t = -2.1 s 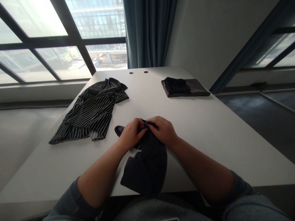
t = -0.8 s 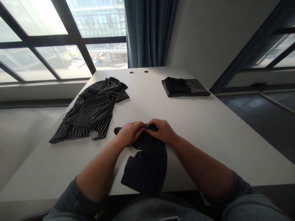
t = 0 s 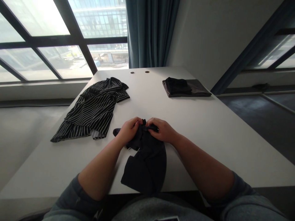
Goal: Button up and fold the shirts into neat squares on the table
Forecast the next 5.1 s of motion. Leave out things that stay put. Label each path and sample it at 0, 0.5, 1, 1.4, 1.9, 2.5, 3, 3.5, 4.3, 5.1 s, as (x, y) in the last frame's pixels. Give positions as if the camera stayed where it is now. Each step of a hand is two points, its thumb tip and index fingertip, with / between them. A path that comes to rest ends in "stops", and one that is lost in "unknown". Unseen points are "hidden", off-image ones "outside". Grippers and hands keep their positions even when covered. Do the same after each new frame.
dark navy garment: (146, 157) (145, 157) (146, 157) (146, 158) (146, 159) (142, 149) (123, 117) (92, 94) stops
black garment: (177, 85) (177, 85) (177, 85) (177, 85) (177, 85) (177, 85) (177, 85) (177, 85) (177, 93) (148, 134)
left hand: (138, 123)/(142, 124) (144, 129)/(146, 126) (143, 131)/(143, 130) (145, 130)/(143, 130) (144, 129)/(144, 130) (139, 124)/(138, 116) (115, 95)/(119, 89) (113, 109)/(108, 105) (144, 121)/(144, 112) (81, 100)/(97, 93)
right hand: (150, 130)/(147, 128) (151, 126)/(147, 126) (149, 131)/(145, 129) (148, 130)/(146, 129) (150, 129)/(149, 128) (154, 119)/(156, 112) (152, 123)/(151, 118) (171, 99)/(169, 96) (168, 69)/(168, 70) outside/(224, 47)

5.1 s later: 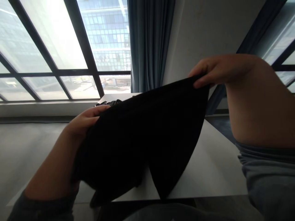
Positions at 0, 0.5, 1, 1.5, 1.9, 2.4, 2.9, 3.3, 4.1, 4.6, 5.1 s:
black garment: (145, 138) (151, 155) (150, 152) (150, 148) stops
left hand: (111, 117)/(116, 113) (127, 135)/(125, 132) (130, 155)/(134, 152) (134, 148)/(136, 148) (137, 145)/(136, 145) (135, 145)/(136, 145) (136, 145)/(137, 145) (134, 145)/(134, 145) (137, 146)/(136, 147) (128, 145)/(131, 143) (137, 149)/(138, 145)
right hand: (200, 65)/(190, 88) (160, 119)/(158, 116) (141, 156)/(138, 152) (139, 150)/(140, 149) (143, 148)/(143, 148) (138, 151)/(138, 147) (139, 150)/(139, 152) (139, 148)/(138, 146) (140, 149)/(139, 148) (138, 152)/(140, 154) (141, 150)/(138, 146)

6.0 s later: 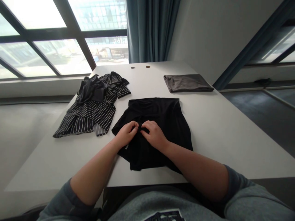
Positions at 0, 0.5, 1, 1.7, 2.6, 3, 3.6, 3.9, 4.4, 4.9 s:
left hand: (138, 128)/(138, 128) (138, 129)/(138, 129) (139, 129)/(138, 129) (139, 130)/(136, 132) (138, 130)/(134, 132) (128, 127)/(130, 126) (137, 129)/(137, 130) (136, 126)/(136, 127) (138, 129)/(138, 128) (138, 131)/(133, 131)
right hand: (142, 130)/(141, 130) (143, 130)/(139, 129) (140, 131)/(140, 129) (141, 133)/(141, 130) (140, 133)/(140, 130) (140, 138)/(142, 137) (142, 134)/(140, 130) (140, 132)/(141, 127) stops

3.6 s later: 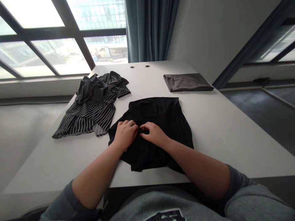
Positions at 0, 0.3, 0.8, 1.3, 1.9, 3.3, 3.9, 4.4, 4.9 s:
black garment: (155, 132) (155, 132) (156, 132) (155, 132) (155, 132) (155, 132) (154, 137) (153, 141) (93, 79)
left hand: (137, 129)/(137, 130) (136, 126)/(137, 127) (138, 129)/(138, 128) (138, 131)/(134, 131) (139, 131)/(135, 130) (139, 126)/(133, 130) (141, 159)/(137, 132) (105, 120)/(103, 121) (74, 51)/(56, 36)
right hand: (142, 134)/(140, 129) (141, 132)/(141, 127) (142, 130)/(141, 127) (142, 129)/(142, 129) (140, 132)/(142, 130) (141, 131)/(145, 133) (164, 123)/(156, 116) (167, 117)/(169, 116) (118, 105)/(122, 104)

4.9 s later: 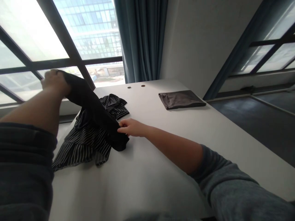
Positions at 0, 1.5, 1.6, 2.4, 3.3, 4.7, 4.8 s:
black garment: (94, 110) (110, 144) stops
gray-brown garment: (182, 99) (170, 98) (169, 98) (95, 115) (92, 122) stops
left hand: (78, 84)/(62, 74) (162, 141)/(155, 129) (156, 142)/(152, 135) (80, 134)/(74, 130) (122, 159)/(122, 148) (144, 155)/(143, 143) (144, 155)/(143, 143)

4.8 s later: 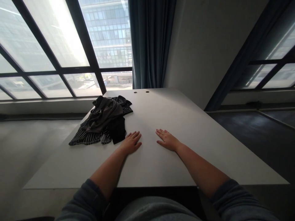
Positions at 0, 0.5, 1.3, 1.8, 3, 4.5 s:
gray-brown garment: (104, 114) (104, 114) (104, 114) (104, 114) (104, 114) (132, 124)
left hand: (141, 143)/(142, 134) (141, 143)/(142, 135) (140, 143)/(142, 135) (141, 143)/(142, 135) (119, 128)/(118, 124) (132, 121)/(135, 123)

